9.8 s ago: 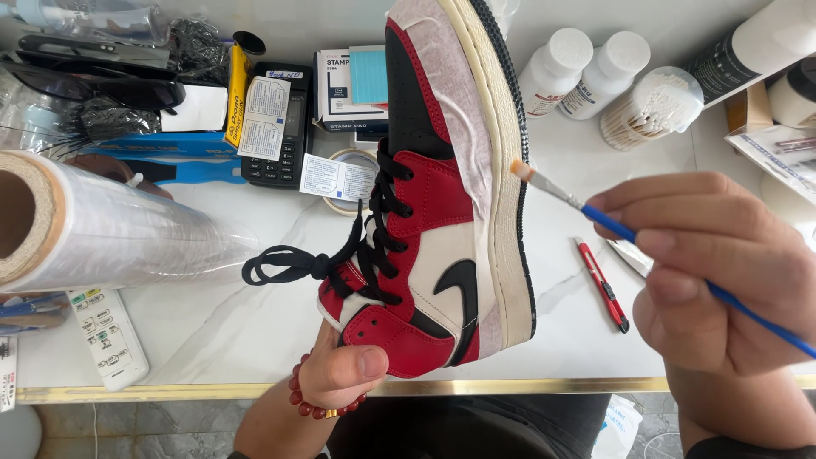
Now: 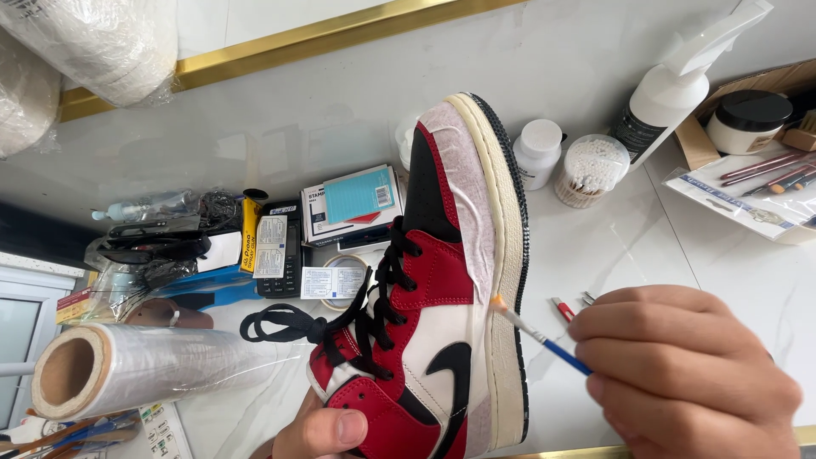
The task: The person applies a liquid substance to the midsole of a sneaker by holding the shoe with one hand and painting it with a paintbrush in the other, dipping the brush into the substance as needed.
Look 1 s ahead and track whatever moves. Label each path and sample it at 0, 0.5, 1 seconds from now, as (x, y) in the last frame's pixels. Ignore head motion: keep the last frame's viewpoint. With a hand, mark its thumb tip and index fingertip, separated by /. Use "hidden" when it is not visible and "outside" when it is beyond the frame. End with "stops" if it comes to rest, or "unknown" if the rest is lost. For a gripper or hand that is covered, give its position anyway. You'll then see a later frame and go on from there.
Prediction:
blue-handled paintbrush: (581, 366) (566, 393) (562, 420)
right hand: (569, 390)/(602, 383) (569, 435)/(597, 415) (560, 445)/(594, 425)

